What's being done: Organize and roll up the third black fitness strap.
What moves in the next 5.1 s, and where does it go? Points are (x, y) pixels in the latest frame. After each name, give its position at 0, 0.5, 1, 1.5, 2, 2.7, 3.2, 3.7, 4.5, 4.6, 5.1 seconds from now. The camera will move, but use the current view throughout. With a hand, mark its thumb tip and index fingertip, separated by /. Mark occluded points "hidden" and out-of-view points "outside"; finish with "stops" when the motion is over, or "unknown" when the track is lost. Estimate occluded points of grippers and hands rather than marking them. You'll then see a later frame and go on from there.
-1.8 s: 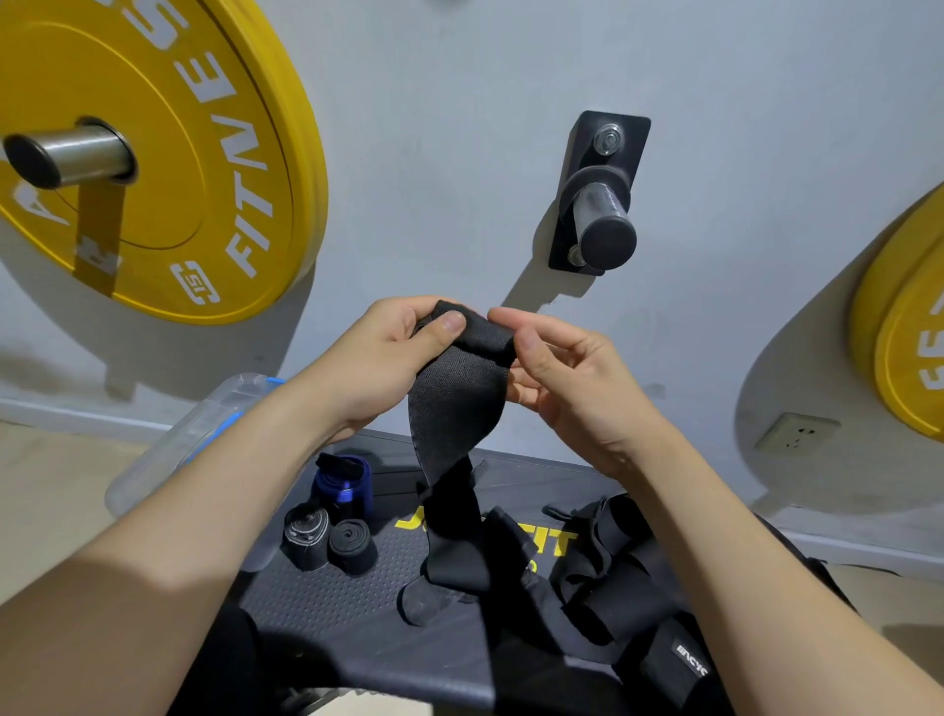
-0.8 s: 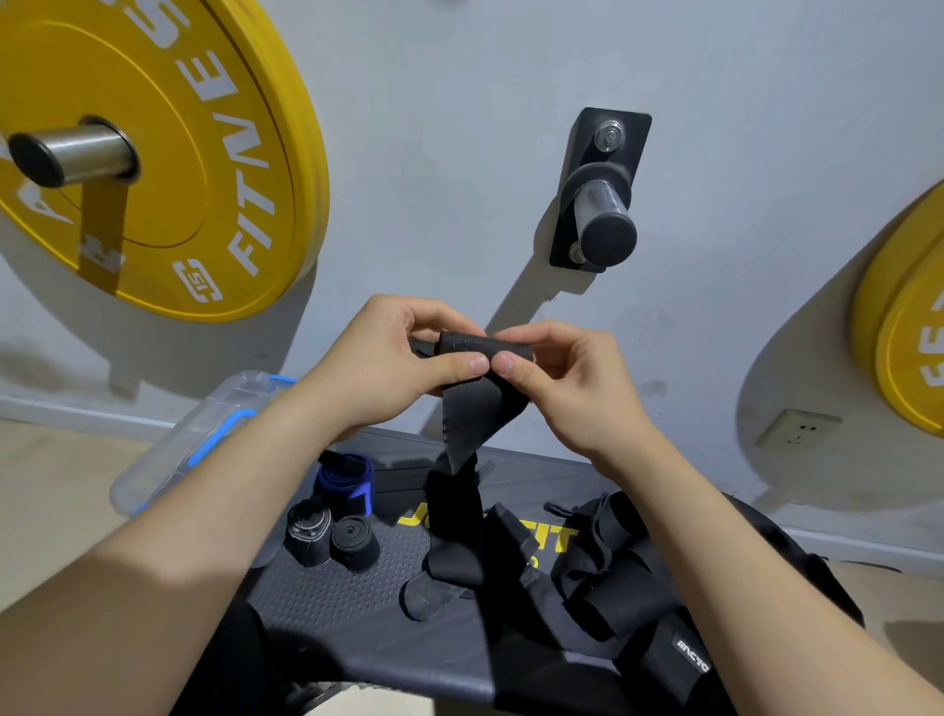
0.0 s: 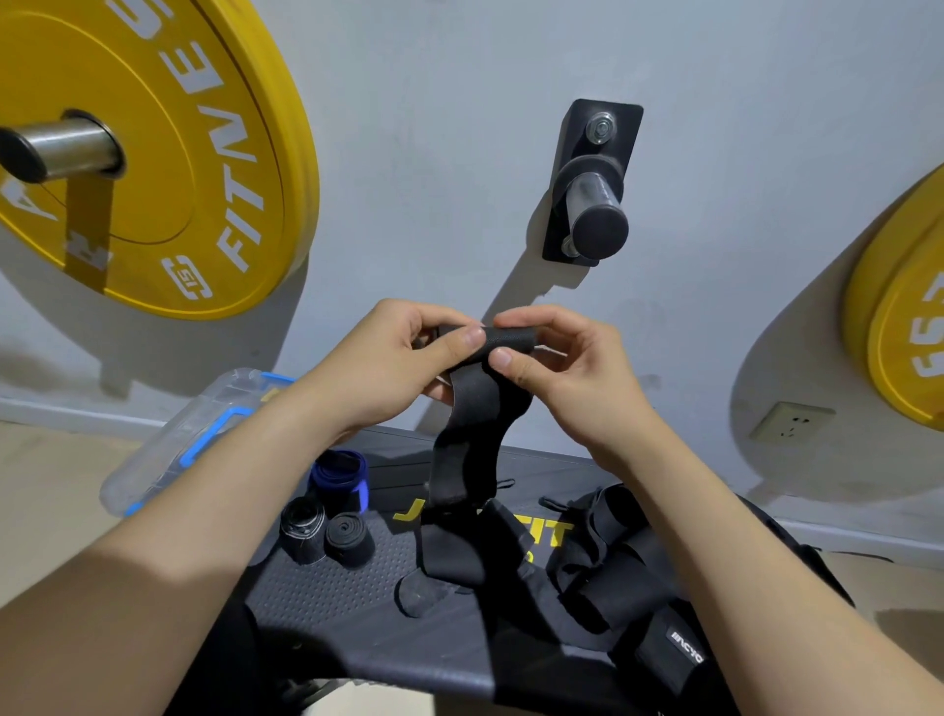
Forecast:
black XUEYING wrist strap: (481, 396) (486, 387) (484, 399) (485, 400) (482, 387) (490, 373) (498, 360) (509, 352) (517, 307) stops
left hand: (471, 335)/(490, 342) (473, 333)/(469, 343) (486, 318)/(488, 339) (474, 308)/(481, 353) (471, 318)/(460, 340) (480, 302)/(489, 308) (485, 279)/(476, 316) (505, 277)/(503, 300) (509, 251)/(507, 238) (517, 236)/(533, 264) (519, 244)/(531, 269)
right hand: (496, 352)/(498, 329) (513, 323)/(501, 314) (498, 337)/(502, 330) (488, 338)/(488, 326) (501, 330)/(477, 343) (521, 312)/(488, 327) (535, 297)/(504, 324) (545, 280)/(521, 283) (550, 256)/(533, 257) (549, 262)/(536, 258) (558, 275)/(532, 272)

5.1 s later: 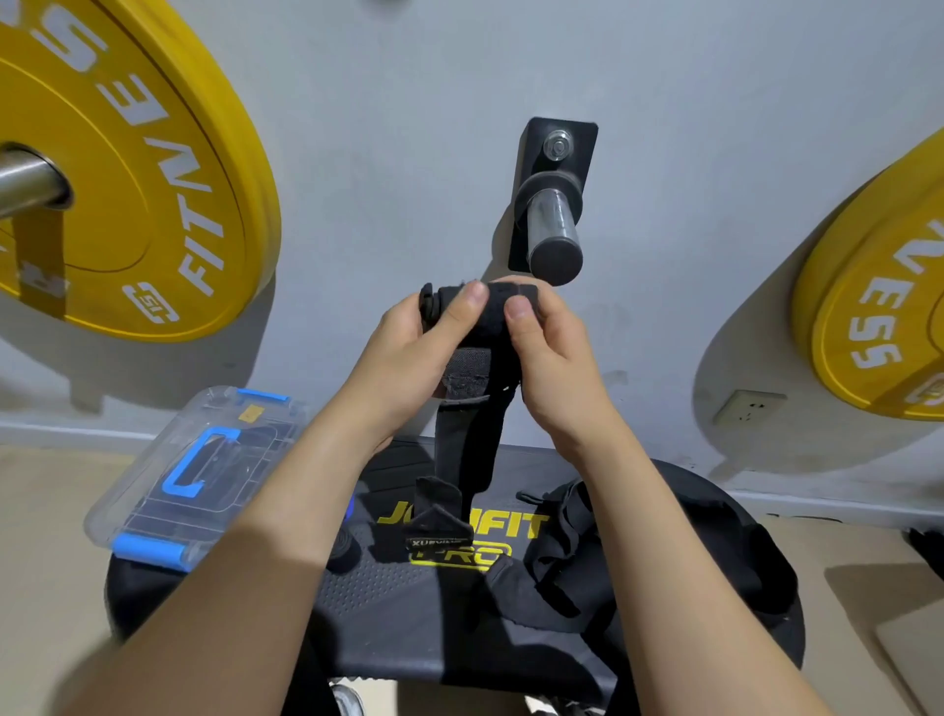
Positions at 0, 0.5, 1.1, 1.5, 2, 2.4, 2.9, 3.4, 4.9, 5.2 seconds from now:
black XUEYING wrist strap: (476, 340) (479, 317) (482, 359) (490, 332) (467, 306) (468, 309) (476, 328) (472, 343) (487, 363) (469, 334)
left hand: (477, 284)/(490, 304) (468, 316)/(472, 281) (481, 340)/(499, 299) (485, 318)/(487, 306) (453, 302)/(436, 267) (462, 306)/(446, 265) (473, 330)/(468, 288) (486, 331)/(476, 287) (449, 332)/(459, 336) (451, 295)/(460, 355)
right hand: (517, 306)/(493, 301) (481, 360)/(499, 290) (508, 304)/(492, 313) (495, 342)/(506, 295) (444, 370)/(495, 354) (463, 417)/(494, 365) (488, 311)/(475, 313) (487, 319)/(488, 309) (491, 323)/(487, 321) (494, 340)/(491, 327)

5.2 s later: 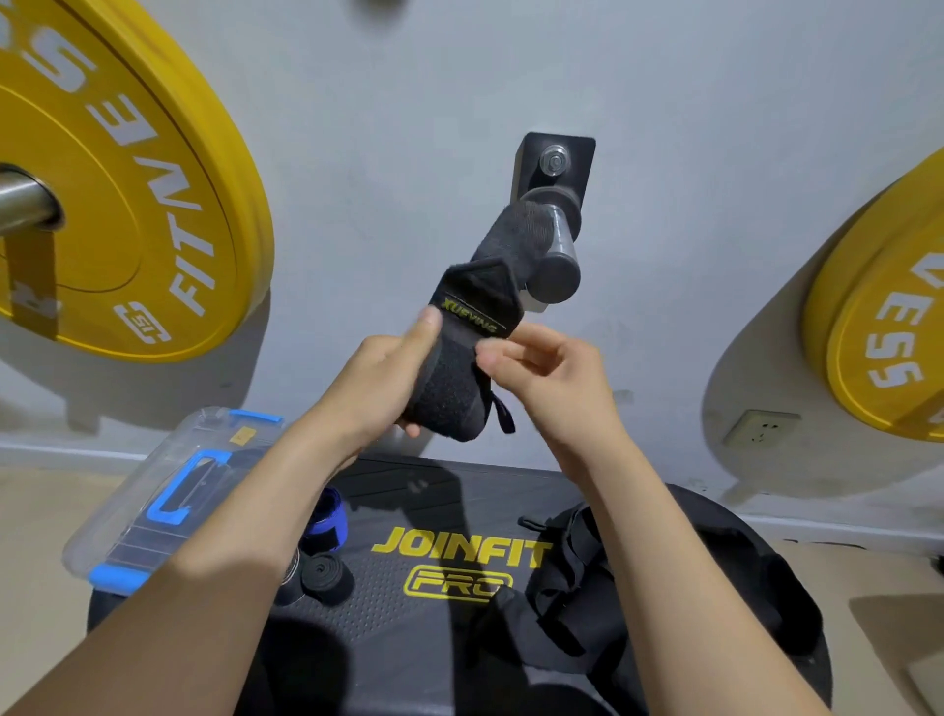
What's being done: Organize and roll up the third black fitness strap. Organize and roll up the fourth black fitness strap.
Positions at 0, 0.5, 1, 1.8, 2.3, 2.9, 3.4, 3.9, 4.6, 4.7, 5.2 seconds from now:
black XUEYING wrist strap: (460, 354) (474, 370) (480, 373) (444, 378) (444, 389) (386, 452) (356, 536) (340, 549) hidden hidden hidden
black XUEYING wrist strap: (627, 512) (627, 512) (627, 512) (627, 512) (627, 512) (627, 512) (627, 512) (627, 512) (605, 516) (603, 525) (592, 497)
bunch of black straps: (627, 588) (627, 588) (627, 588) (627, 588) (627, 588) (627, 588) (627, 588) (627, 588) (627, 588) (627, 588) (696, 616)
left hand: (443, 314)/(454, 376) (495, 444)/(461, 350) (490, 422)/(476, 338) (455, 399)/(443, 365) (450, 363)/(432, 352) (415, 433)/(395, 418) (332, 514)/(329, 500) (365, 500)/(362, 490) (554, 523)/(546, 520) (557, 527)/(550, 528) (557, 541)/(535, 552)
right hand: (489, 361)/(486, 346) (501, 336)/(507, 353) (494, 405)/(478, 396) (462, 351)/(437, 372) (446, 359)/(430, 374) (363, 488)/(381, 434) (363, 568)/(378, 524) (385, 551)/(415, 526) (633, 535)/(638, 497) (647, 527)/(622, 513) (635, 467)/(618, 471)

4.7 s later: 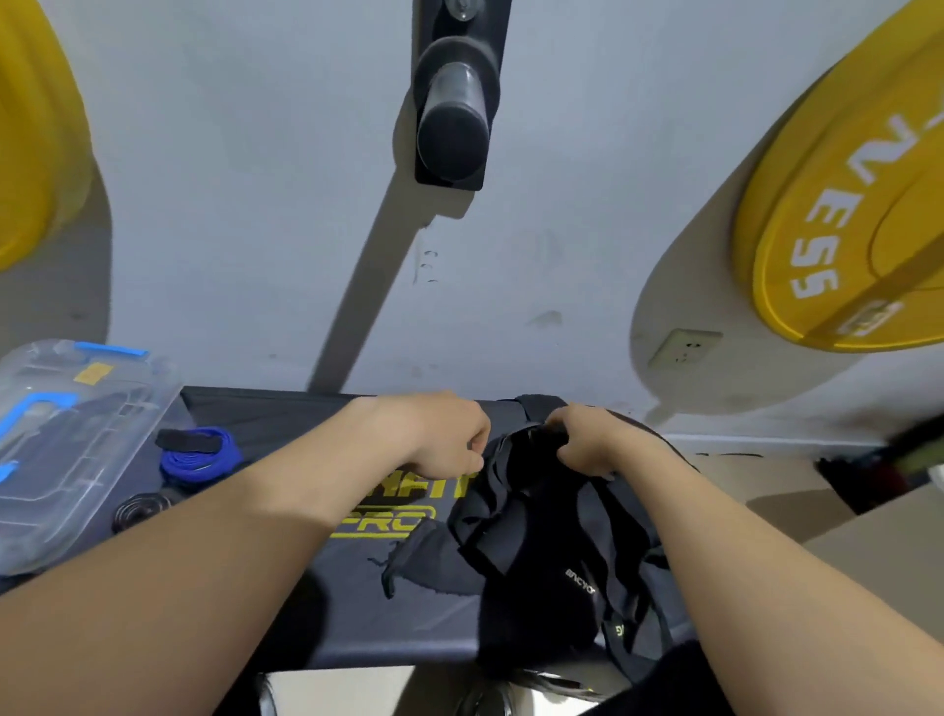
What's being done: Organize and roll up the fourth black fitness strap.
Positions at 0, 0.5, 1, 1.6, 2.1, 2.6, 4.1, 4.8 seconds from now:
black XUEYING wrist strap: (531, 450) (522, 423) (501, 448) (539, 470) (560, 461) (574, 454) (570, 506) (520, 500)
bunch of black straps: (558, 543) (555, 533) (541, 534) (568, 567) (583, 573) (584, 598) (625, 591) (609, 576)
left hand: (476, 454)/(470, 456) (477, 468)/(454, 481) (393, 466)/(424, 480) (458, 489)/(476, 477) (485, 449)/(490, 464) (541, 449)/(533, 473) (570, 478)/(588, 489) (538, 437)/(521, 458)
right hand: (572, 449)/(548, 437) (561, 389)/(544, 393) (550, 413)/(532, 420) (593, 426)/(578, 435) (626, 402)/(632, 419) (564, 409)/(602, 406) (655, 651)/(712, 668) (649, 554)/(657, 571)

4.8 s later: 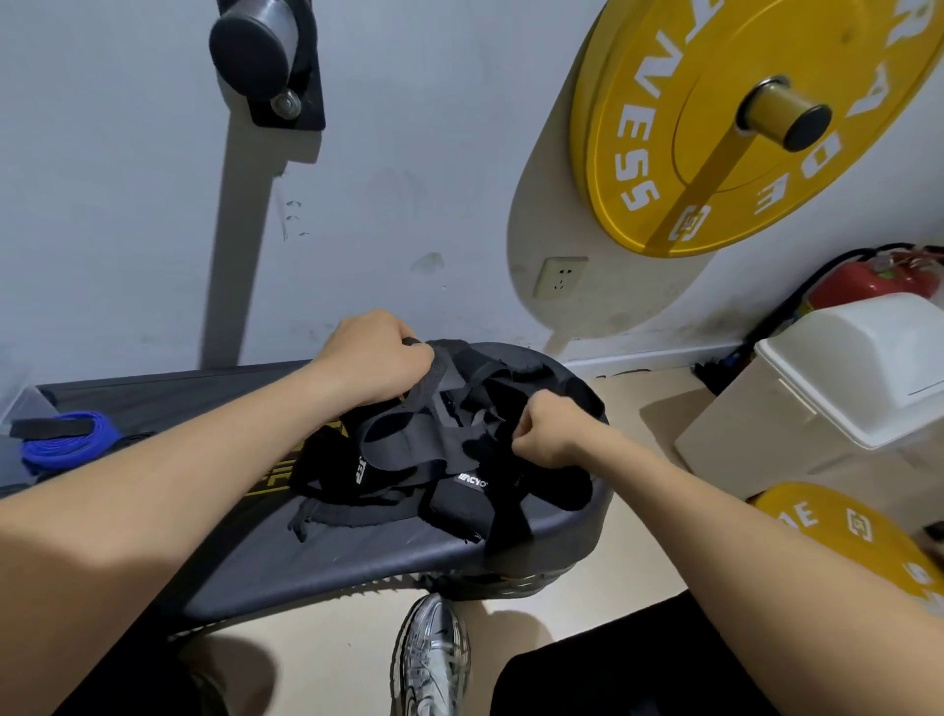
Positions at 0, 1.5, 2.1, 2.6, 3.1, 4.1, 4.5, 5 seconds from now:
black XUEYING wrist strap: (406, 413) (364, 320) (340, 375) (370, 367) (369, 381) (372, 258) (271, 184) (104, 210)
black XTEP wrist strap: (347, 466) hidden hidden (435, 414) (434, 408) hidden hidden (329, 517)
bunch of black straps: (487, 458) (402, 445) (412, 450) (403, 475) stops
left hand: (411, 352)/(401, 376) (331, 302)/(368, 306) (306, 315)/(365, 327) (388, 354)/(382, 322) (394, 354)/(388, 352) (351, 218)/(351, 226) (204, 176)/(182, 113) outside
right hand: (530, 443)/(537, 454) (456, 383)/(427, 377) (458, 372)/(440, 372) (456, 340)/(422, 359) (438, 322)/(401, 335) (410, 307)/(391, 267) (372, 285)/(355, 219) (212, 414)/(188, 342)

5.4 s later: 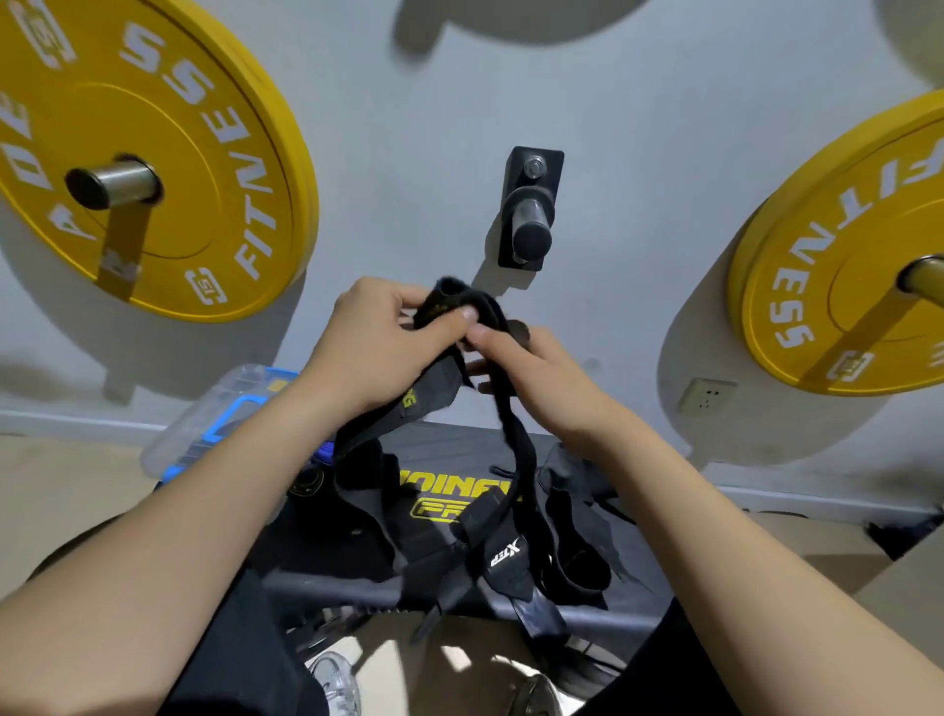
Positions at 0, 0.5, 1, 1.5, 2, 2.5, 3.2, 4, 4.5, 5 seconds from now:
black XUEYING wrist strap: (450, 347) (422, 365) (432, 377) (445, 382) (433, 365) (420, 371) (415, 392) (433, 380) (458, 340) (464, 376)
left hand: (469, 309)/(468, 319) (416, 326)/(439, 334) (443, 324)/(461, 351) (454, 324)/(456, 350) (424, 313)/(420, 327) (417, 308)/(416, 340) (392, 301)/(389, 316) (422, 331)/(435, 335) (451, 301)/(463, 306) (445, 327)/(474, 315)
right hand: (467, 328)/(461, 351) (454, 331)/(491, 353) (445, 334)/(447, 372) (450, 348)/(461, 354) (454, 305)/(444, 340) (425, 333)/(415, 364) (412, 392)/(412, 403) (475, 320)/(469, 348) (467, 308)/(455, 336) (472, 299)/(473, 317)

